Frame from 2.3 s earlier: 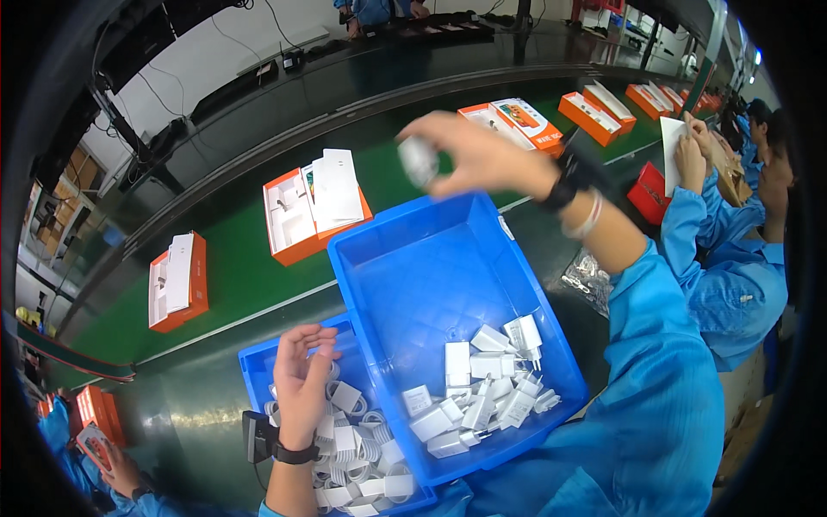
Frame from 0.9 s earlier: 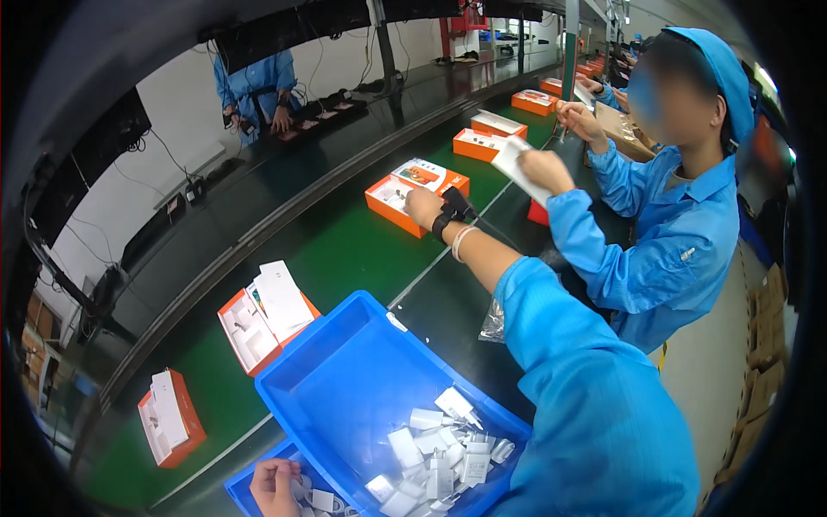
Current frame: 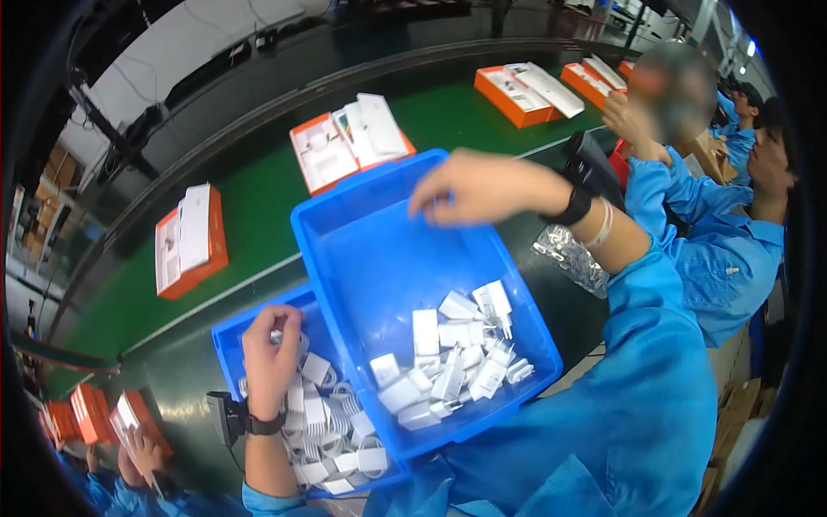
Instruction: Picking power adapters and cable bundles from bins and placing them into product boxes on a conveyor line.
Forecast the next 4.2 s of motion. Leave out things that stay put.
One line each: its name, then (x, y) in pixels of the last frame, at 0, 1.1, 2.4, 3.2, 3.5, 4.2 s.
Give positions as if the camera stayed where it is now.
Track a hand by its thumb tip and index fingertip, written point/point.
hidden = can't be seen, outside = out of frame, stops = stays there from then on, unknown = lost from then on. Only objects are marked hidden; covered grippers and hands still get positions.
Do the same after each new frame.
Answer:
white power adapter: (459, 308) (402, 244) (382, 115) hidden hidden hidden
left hand: (296, 318)/(296, 317) (299, 347)/(284, 328) (304, 350)/(290, 330) (273, 326)/(268, 317) (254, 319)/(249, 310) (245, 305)/(244, 298)
right hand: (441, 202)/(421, 197) (424, 247)/(389, 231) (393, 124)/(379, 107) (306, 330)/(291, 319) (280, 327)/(265, 314) (298, 338)/(301, 333)

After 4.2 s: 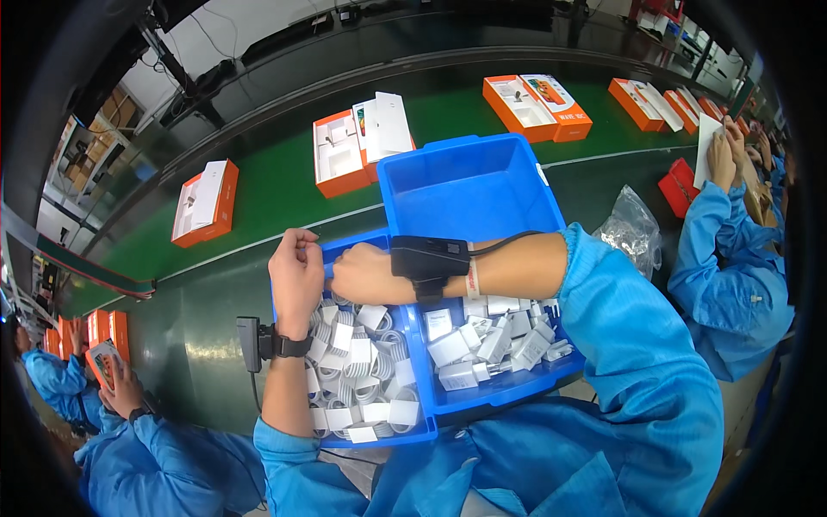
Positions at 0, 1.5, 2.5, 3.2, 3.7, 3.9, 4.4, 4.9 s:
white power adapter: (474, 306) (474, 306) (474, 306) (464, 276) (481, 245) (479, 248) (456, 94) (472, 108)
left hand: (310, 246)/(311, 239) (295, 249)/(300, 244) (320, 248)/(324, 243) (333, 247)/(335, 241) (338, 249)/(340, 244) (338, 252)/(338, 247) (341, 265)/(339, 263) (341, 267)/(339, 267)
right hand: (353, 289)/(357, 285) (568, 107)/(572, 108) (470, 270)/(455, 258) (479, 297)/(449, 269) (484, 245)/(460, 222) (494, 252)/(469, 234) (465, 97)/(450, 76) (475, 109)/(466, 99)

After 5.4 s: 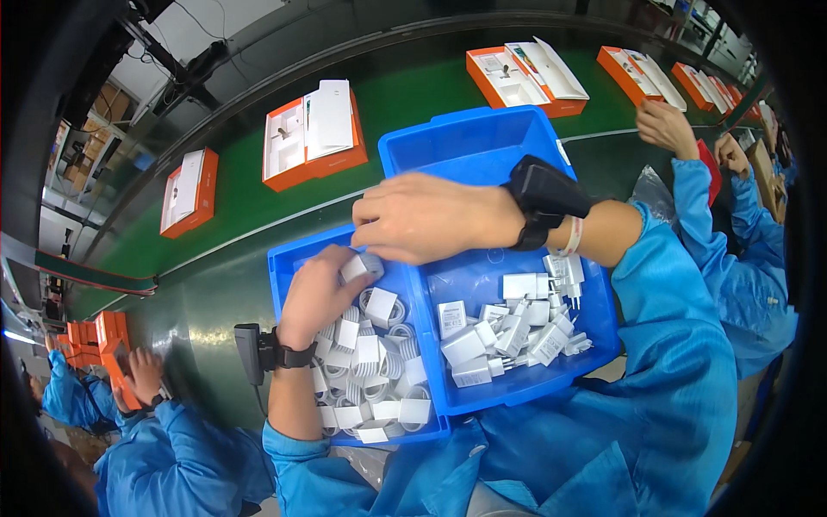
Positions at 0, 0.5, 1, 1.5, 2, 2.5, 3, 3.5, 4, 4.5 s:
coiled white cable bundle: (360, 269) (350, 232) (543, 86) (553, 87) (562, 91) hidden hidden hidden hidden hidden
white power adapter: (521, 286) (521, 286) (521, 286) (521, 286) (521, 286) (520, 283) (512, 194) (410, 59) (395, 78) (410, 76)
left hand: (367, 276)/(352, 261) (354, 236)/(356, 225) (343, 233)/(354, 233) (344, 237)/(354, 239) (348, 239)/(357, 244) (357, 240)/(361, 242) (361, 246)/(365, 246) (368, 250)/(368, 248) (370, 258)/(370, 254) (369, 259)/(370, 255)
right hand: (381, 247)/(364, 235) (383, 251)/(349, 212) (552, 99)/(536, 72) (566, 99)/(546, 79) (567, 101)/(555, 91) (535, 290)/(503, 273) (490, 219)/(477, 185) (411, 41)/(395, 41) (381, 74)/(389, 60) (398, 78)/(410, 64)

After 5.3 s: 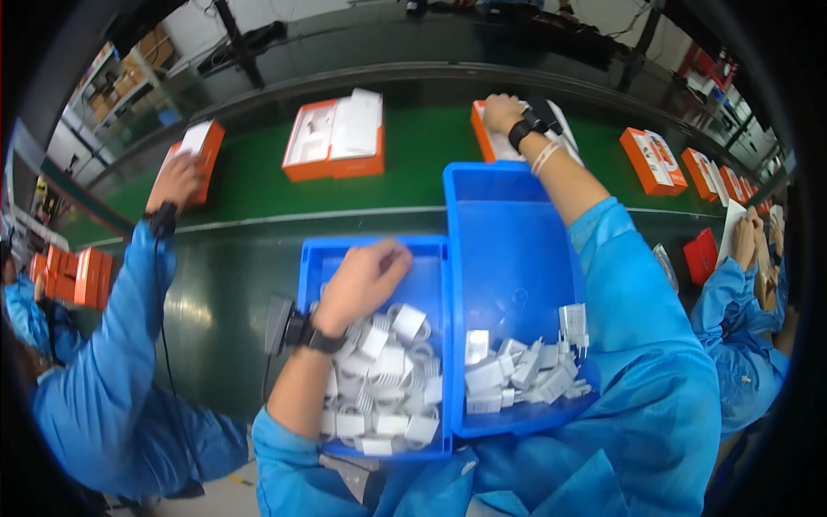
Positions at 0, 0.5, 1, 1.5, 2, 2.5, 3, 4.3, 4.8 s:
coiled white cable bundle: (408, 322) (401, 322) (486, 213) (544, 126) (552, 148) hidden hidden hidden hidden
white power adapter: (566, 320) (566, 320) (566, 320) (566, 320) (566, 320) (566, 320) (562, 324) (433, 101) (445, 114)
left hand: (403, 262)/(402, 262) (382, 236)/(385, 240) (382, 237)/(384, 241) (380, 231)/(383, 236) (378, 234)/(382, 241) (384, 234)/(388, 239) (380, 230)/(384, 237) (390, 250)/(393, 253) (388, 252)/(392, 255)
right hand: (483, 108)/(487, 107) (411, 313)/(403, 302) (418, 316)/(399, 302) (552, 137)/(547, 117) (562, 161)/(557, 144) (575, 147)/(569, 139) (577, 329)/(574, 310) (436, 107)/(428, 89) (446, 117)/(441, 109)

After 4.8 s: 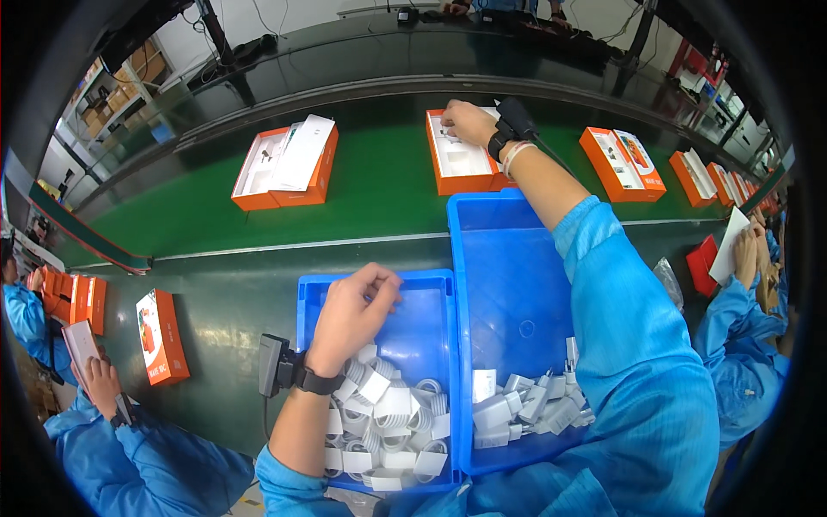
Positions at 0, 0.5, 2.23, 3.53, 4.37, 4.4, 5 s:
white power adapter: (611, 363) (611, 363) (611, 363) (597, 364) (545, 273) (533, 251) (413, 117)
left hand: (394, 281)/(397, 283) (374, 251)/(380, 258) (358, 239)/(386, 247) (368, 246)/(382, 251) (376, 257)/(391, 262) (379, 257)/(392, 263) (391, 266)/(401, 273)
right hand: (451, 131)/(445, 122) (379, 371)/(387, 350) (532, 161)/(534, 147) (575, 339)/(565, 328) (555, 270)/(532, 229) (545, 248)/(521, 206) (425, 118)/(408, 99)

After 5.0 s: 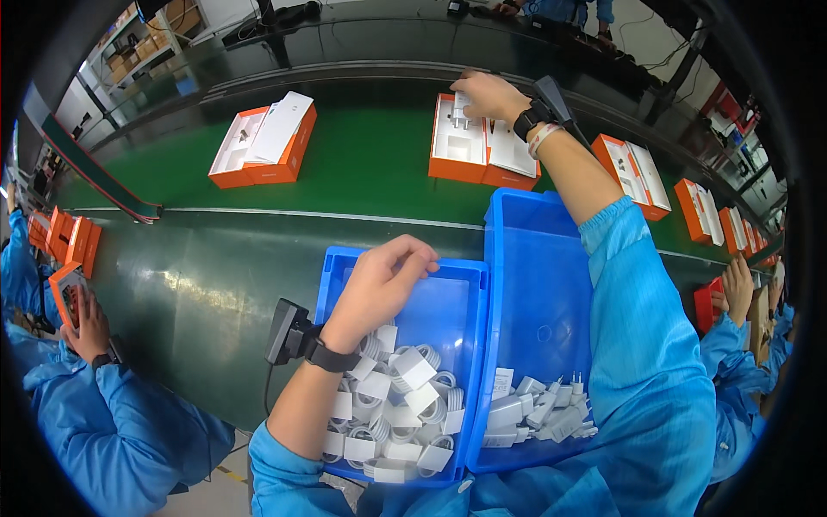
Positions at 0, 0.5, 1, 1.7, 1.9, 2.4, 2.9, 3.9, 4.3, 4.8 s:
white power adapter: (463, 107) (476, 122) (537, 154) (537, 154) (537, 154) hidden hidden hidden hidden hidden
coiled white cable bundle: hidden hidden hidden (416, 254) (424, 258) (539, 140) (544, 156) hidden hidden hidden
white power adapter: (544, 404) (544, 404) (544, 404) (544, 404) (544, 404) (544, 404) (544, 404) (544, 404) (565, 376) (458, 237)
left hand: (427, 254)/(434, 262) (430, 253)/(436, 262) (402, 208)/(416, 235) (391, 207)/(442, 232) (399, 210)/(446, 235) (379, 204)/(423, 222) (374, 205)/(421, 235) (414, 223)/(426, 242) (420, 243)/(428, 251) (454, 266)/(458, 257)
right hand: (471, 111)/(456, 88) (476, 120)/(473, 117) (408, 374)/(430, 345) (432, 286)/(432, 247) (438, 278)/(444, 249) (539, 152)/(545, 131) (547, 170)/(549, 152) (556, 390)/(545, 357) (567, 386)/(568, 360) (461, 243)/(460, 207)

